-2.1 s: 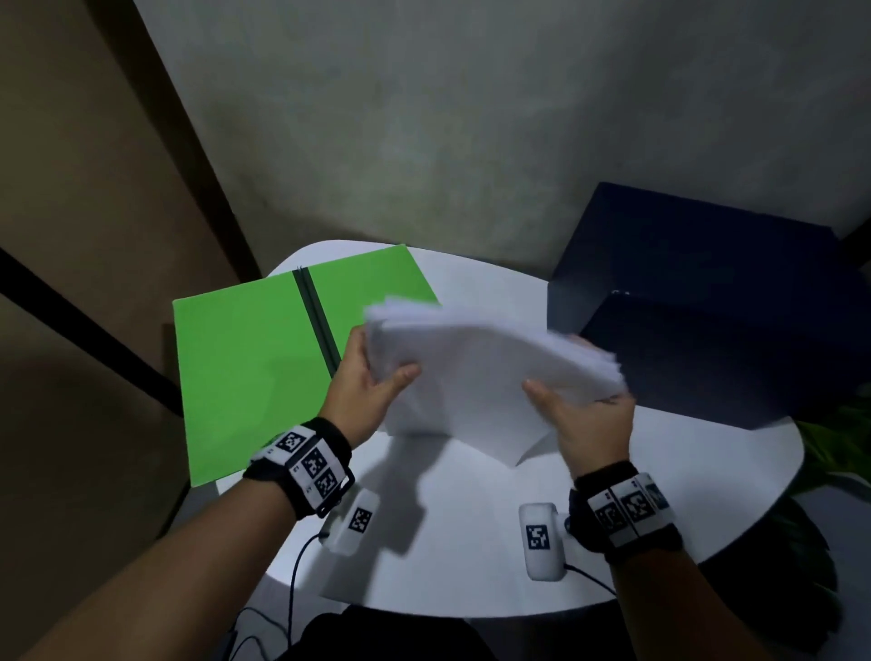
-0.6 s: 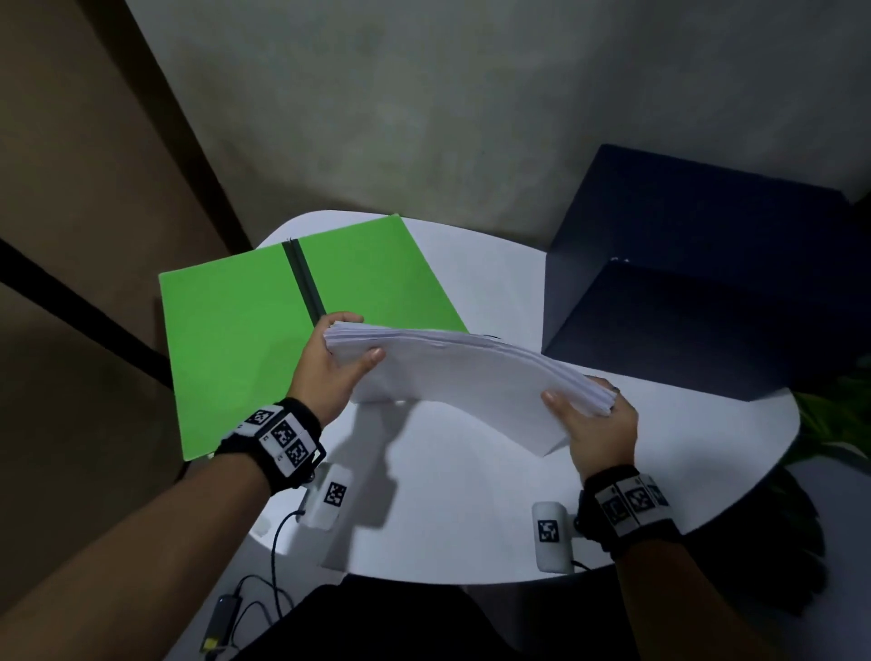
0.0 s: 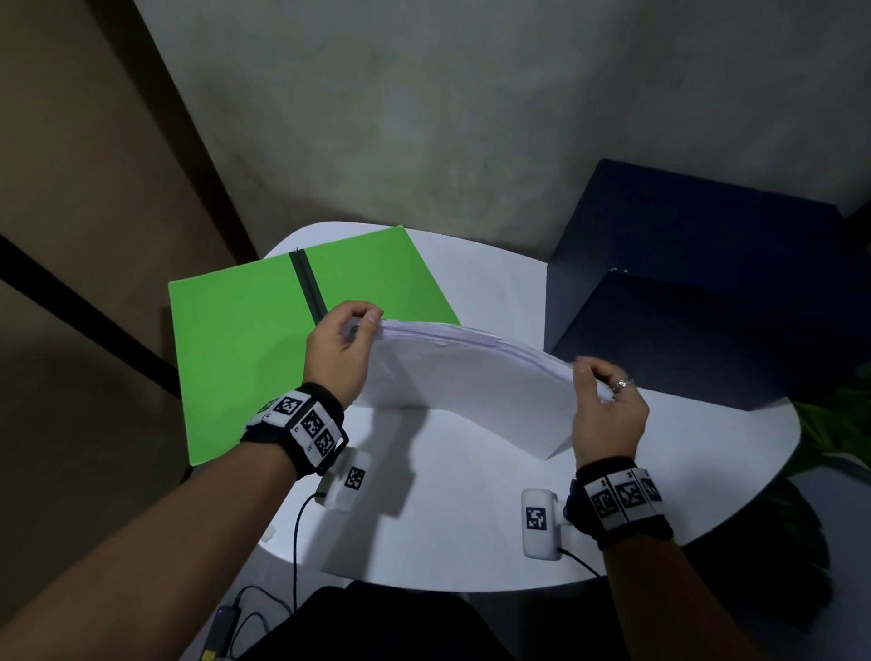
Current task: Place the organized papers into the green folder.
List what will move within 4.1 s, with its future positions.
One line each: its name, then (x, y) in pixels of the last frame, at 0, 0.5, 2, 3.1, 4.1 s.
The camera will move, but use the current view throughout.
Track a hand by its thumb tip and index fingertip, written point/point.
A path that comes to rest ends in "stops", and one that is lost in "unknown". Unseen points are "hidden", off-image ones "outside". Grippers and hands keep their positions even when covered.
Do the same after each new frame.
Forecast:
stack of white papers: (470, 377) (475, 375) (485, 357) (492, 351) (504, 345)
left hand: (373, 313)/(378, 313) (411, 337)/(408, 316) (404, 343)/(410, 322) (386, 263)/(416, 271) (503, 295)/(466, 172)
right hand: (582, 365)/(582, 360) (551, 382)/(562, 348) (527, 367)/(556, 349) (525, 357)/(568, 328) (529, 312)/(548, 291)

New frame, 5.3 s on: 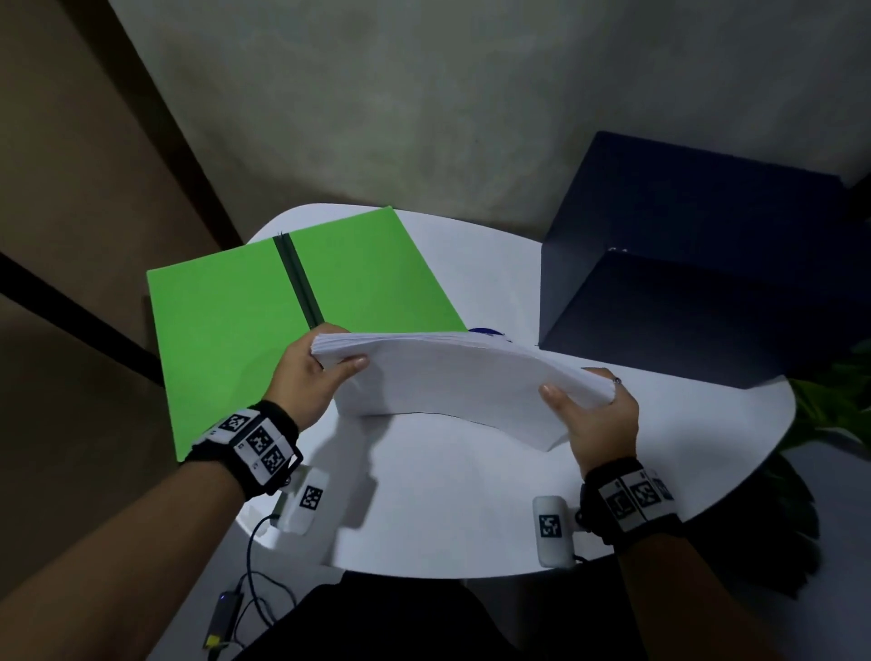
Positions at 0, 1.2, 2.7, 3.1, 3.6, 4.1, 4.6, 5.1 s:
stack of white papers: (460, 379) (470, 386) (494, 331) (467, 323) (457, 384) (449, 367) (454, 342) (446, 395)
left hand: (368, 358)/(355, 346) (407, 365)/(399, 326) (472, 303)/(412, 165) (362, 289)/(360, 260) (375, 386)/(360, 362) (370, 352)/(357, 316) (368, 282)/(327, 209) (397, 374)/(392, 349)
right hand: (546, 385)/(570, 378) (552, 375)/(555, 373) (511, 318)/(527, 306) (555, 349)/(649, 320) (529, 404)/(553, 392) (542, 359)/(551, 329) (527, 344)/(527, 331) (487, 396)/(495, 376)

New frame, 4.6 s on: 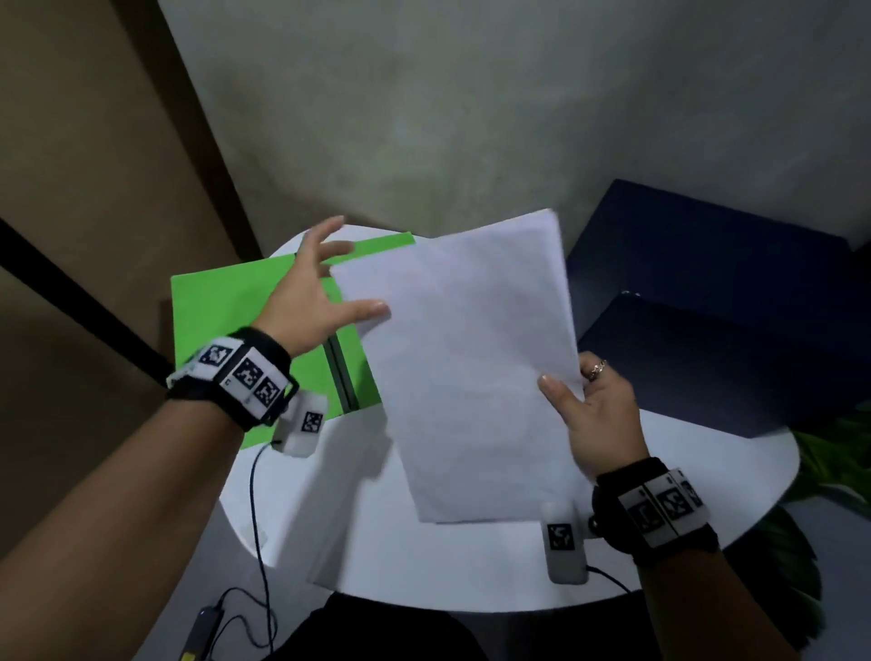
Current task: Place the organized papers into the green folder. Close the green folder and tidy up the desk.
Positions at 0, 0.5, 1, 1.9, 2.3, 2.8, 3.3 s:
stack of white papers: (470, 371) (455, 421) (443, 413) (463, 376) (448, 415) (429, 429) (427, 419)
green folder: (324, 334) (324, 334) (324, 334) (323, 333) (348, 398) (351, 403) (358, 397)
left hand: (391, 307)/(358, 235) (409, 397)/(405, 372) (396, 379)/(385, 358) (231, 388)/(179, 356) (232, 371)/(223, 313) (265, 344)/(275, 304) (342, 385)/(358, 341)
right hand: (539, 378)/(541, 365) (495, 425)/(504, 406) (484, 418)/(487, 402) (499, 379)/(502, 364) (489, 414)/(492, 406) (470, 426)/(503, 427) (477, 413)/(509, 401)

